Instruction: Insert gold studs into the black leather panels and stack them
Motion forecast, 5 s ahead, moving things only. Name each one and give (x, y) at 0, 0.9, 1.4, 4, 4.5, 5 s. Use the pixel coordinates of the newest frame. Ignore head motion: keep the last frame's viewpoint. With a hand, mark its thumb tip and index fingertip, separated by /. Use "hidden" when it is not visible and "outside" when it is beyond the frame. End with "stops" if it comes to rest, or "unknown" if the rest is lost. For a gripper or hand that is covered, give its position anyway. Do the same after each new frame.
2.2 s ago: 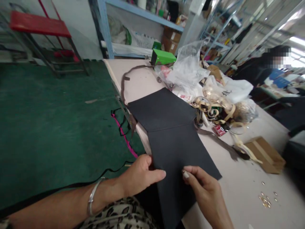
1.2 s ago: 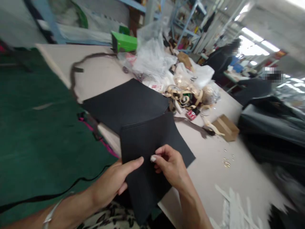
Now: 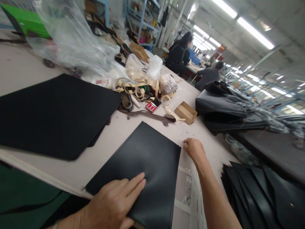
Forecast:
black leather panel: (143, 172) (142, 176) (142, 175) (234, 206) hidden hidden
small gold stud: (184, 142) (144, 179) (143, 180) hidden hidden hidden
left hand: (122, 212)/(144, 183) (136, 220)/(143, 186) (136, 221)/(142, 188) (139, 181)/(152, 175) (115, 210)/(128, 197) (114, 211)/(127, 206)
right hand: (187, 144)/(184, 143) (145, 180)/(144, 181) (145, 178)/(144, 184) (137, 209)/(130, 199) unknown

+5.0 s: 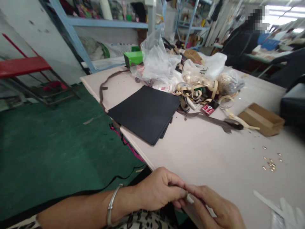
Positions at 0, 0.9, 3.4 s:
left hand: (187, 195)/(196, 198) (191, 196)/(198, 200) (143, 153)/(149, 152)

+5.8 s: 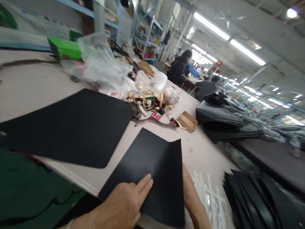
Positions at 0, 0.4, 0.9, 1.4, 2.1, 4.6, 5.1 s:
black leather panel: (150, 175) (147, 176) (145, 178) (153, 176) (156, 178) hidden hidden
black leather panel: (76, 127) (76, 127) (76, 127) (76, 127) (76, 127) (76, 127) (80, 135)
small gold stud: hidden hidden (190, 152) (151, 180) (149, 181) hidden hidden
left hand: (129, 210)/(153, 182) (129, 210)/(151, 186) (141, 214)/(151, 186) (144, 218)/(149, 190) (146, 221)/(149, 191) (96, 170)/(127, 166) (19, 178)/(41, 169)
right hand: (177, 168)/(173, 164) (190, 155)/(188, 153) (193, 154)/(191, 155) (155, 179)/(153, 181) (152, 179)/(151, 184) unknown

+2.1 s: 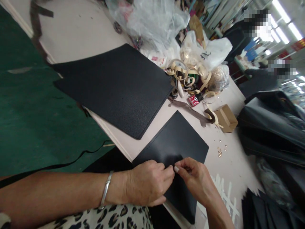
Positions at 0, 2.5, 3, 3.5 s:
black leather panel: (122, 92) (122, 92) (122, 98) (119, 143)
left hand: (167, 200)/(172, 176) (144, 150)/(165, 151) (72, 126)/(88, 121) (99, 134)/(114, 133)

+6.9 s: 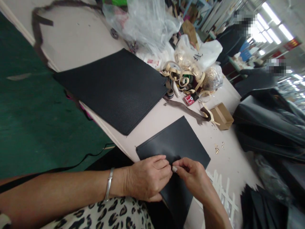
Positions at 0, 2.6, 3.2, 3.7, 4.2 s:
black leather panel: (176, 162) (257, 206) stops
left hand: (164, 196)/(172, 174) (118, 115)/(112, 83) (134, 118)/(138, 98) (133, 117)/(137, 101) (130, 126)/(138, 108)
right hand: (174, 166)/(173, 170) (208, 214)/(211, 197) unknown

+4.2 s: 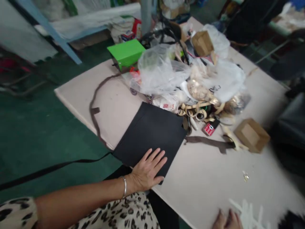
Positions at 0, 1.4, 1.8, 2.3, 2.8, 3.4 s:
left hand: (164, 179)/(167, 160) (163, 184)/(170, 166) (163, 187)/(170, 169) (164, 183)/(169, 166) (163, 186)/(168, 168) (143, 197)/(151, 197)
right hand: (216, 200)/(224, 195) (229, 216)/(233, 211) outside outside outside unknown

